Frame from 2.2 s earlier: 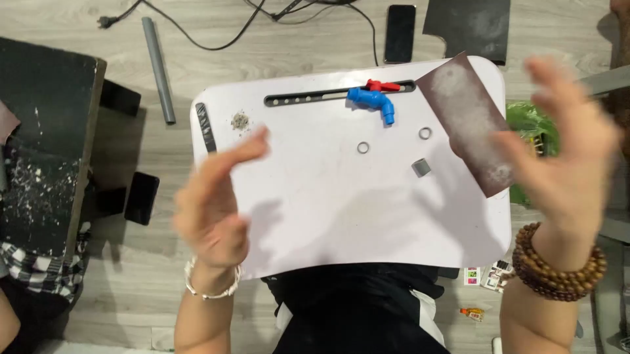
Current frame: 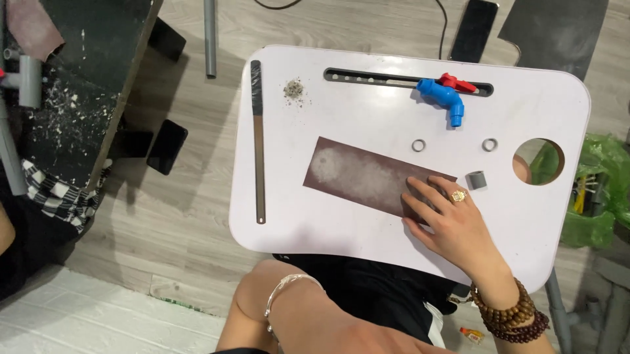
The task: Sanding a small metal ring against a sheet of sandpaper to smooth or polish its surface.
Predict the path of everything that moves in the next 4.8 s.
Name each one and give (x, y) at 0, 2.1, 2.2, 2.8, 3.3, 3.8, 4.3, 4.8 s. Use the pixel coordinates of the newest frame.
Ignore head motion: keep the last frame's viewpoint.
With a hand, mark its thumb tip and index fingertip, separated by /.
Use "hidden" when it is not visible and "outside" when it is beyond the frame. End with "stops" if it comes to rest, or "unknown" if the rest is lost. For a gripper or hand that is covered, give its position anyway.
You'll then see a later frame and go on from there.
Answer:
brown sandpaper sheet: (377, 182) (391, 204) (391, 204) (385, 190) (400, 187) (398, 189) stops
small gray ring: (489, 145) (489, 145) (489, 145) (475, 156) (460, 179) (414, 178) (415, 178) (404, 174)
left hand: outside (350, 296)/(356, 274) (364, 250)/(374, 223) (378, 219)/(377, 185) (376, 196)/(377, 162) (373, 187)/(378, 162) (381, 216)/(390, 174) (383, 217)/(390, 176)
right hand: (405, 213)/(402, 194) (567, 297)/(582, 275) (526, 203)/(541, 184) (472, 166)/(476, 152) (461, 189)/(458, 164) (426, 180)/(427, 166) (416, 182)/(416, 170) (405, 180)/(405, 169)

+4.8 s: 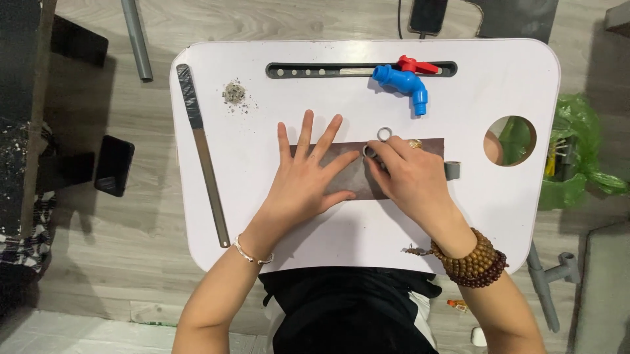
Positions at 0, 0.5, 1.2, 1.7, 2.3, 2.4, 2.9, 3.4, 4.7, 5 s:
left hand: (353, 197)/(356, 154) (354, 201)/(354, 149) (357, 204)/(370, 175) (358, 200)/(370, 177) (330, 169)/(314, 174) (325, 169)/(305, 184) (323, 155)/(317, 160) (348, 191)/(348, 149) (344, 194)/(345, 145) (342, 194)/(345, 145)
right hand: (372, 158)/(371, 146) (370, 166)/(368, 155) (366, 182)/(363, 175) (376, 175)/(365, 166) (464, 143)/(434, 158) (472, 135)/(444, 157) (420, 159)/(423, 111) (371, 158)/(370, 144) (373, 159)/(372, 144) (372, 164)/(373, 150)

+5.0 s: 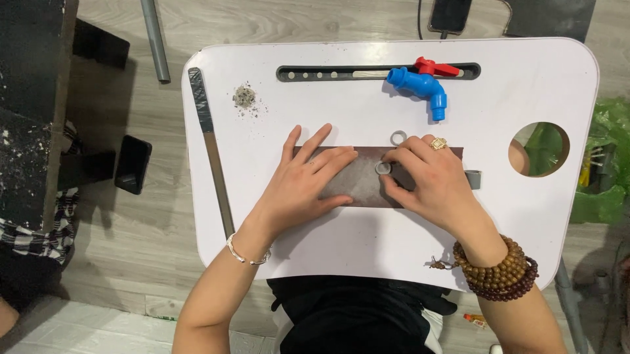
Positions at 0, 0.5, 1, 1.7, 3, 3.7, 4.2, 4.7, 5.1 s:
small gray ring: (383, 167) (375, 163) (375, 157) (373, 161) (377, 161) (382, 162) (384, 161) (380, 156) (376, 161)

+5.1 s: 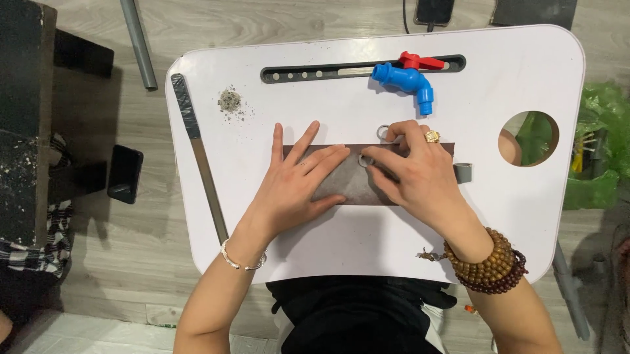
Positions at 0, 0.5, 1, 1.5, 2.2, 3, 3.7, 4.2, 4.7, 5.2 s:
brown sandpaper sheet: (364, 176) (365, 176) (365, 174) (364, 168) (364, 166) (361, 164) (362, 167) (367, 164) (356, 164) (366, 150)
small gray ring: (365, 159) (367, 162) (363, 156) (367, 147) (364, 149) (363, 145) (362, 151) (370, 147) (373, 156) (406, 169)
left hand: (346, 201)/(347, 152) (344, 201)/(348, 150) (344, 199)/(348, 147) (348, 198)/(348, 139) (349, 196)/(350, 132) (347, 195)/(346, 130) (346, 196)/(346, 131) (348, 194)/(348, 129) (347, 195)/(347, 130) (347, 188)/(343, 126)
right hand: (373, 162)/(369, 153) (372, 164)/(369, 153) (373, 158)/(366, 149) (375, 154)/(369, 142) (367, 157)/(365, 142) (368, 154)/(362, 140) (366, 158)/(361, 146) (370, 158)/(369, 145) (373, 167)/(374, 152) (403, 176)/(413, 164)

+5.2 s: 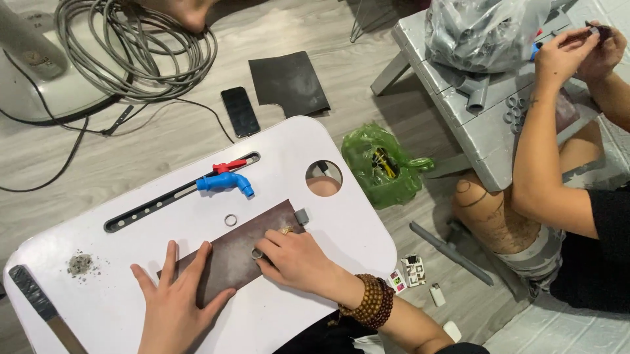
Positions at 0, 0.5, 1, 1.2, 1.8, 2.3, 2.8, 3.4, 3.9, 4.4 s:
brown sandpaper sheet: (236, 256) (227, 262) (241, 266) (243, 266) (242, 265) (235, 268) (236, 268) (242, 270) stops
small gray ring: (258, 253) (247, 262) (258, 268) (259, 266) (258, 267) (252, 265) (248, 262) (256, 269) (255, 270) (252, 262)
left hand: (237, 295)/(207, 248) (232, 298)/(200, 249) (235, 303)/(204, 253) (236, 302)/(206, 253) (234, 301)/(206, 255) (233, 302)/(208, 258) (237, 304)/(211, 261) stops
right hand: (260, 259)/(260, 247) (253, 265)/(247, 254) (255, 272)/(249, 264) (256, 270)/(251, 262) (253, 270)/(247, 262) (251, 267)/(246, 257) (254, 264)/(245, 254) (254, 272)/(247, 265) (251, 271)/(245, 263) (250, 268)/(244, 261)

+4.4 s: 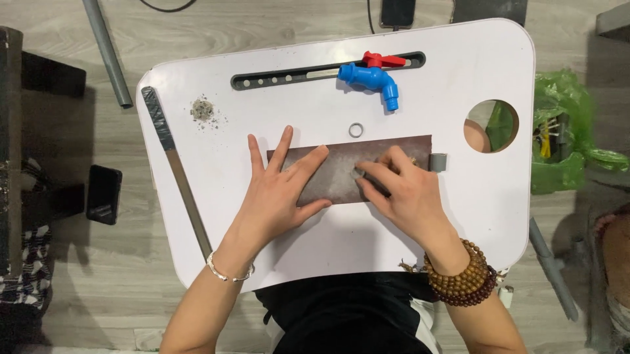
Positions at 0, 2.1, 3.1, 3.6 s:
brown sandpaper sheet: (348, 172) (333, 160) stops
small gray ring: (360, 170) (339, 155) stops

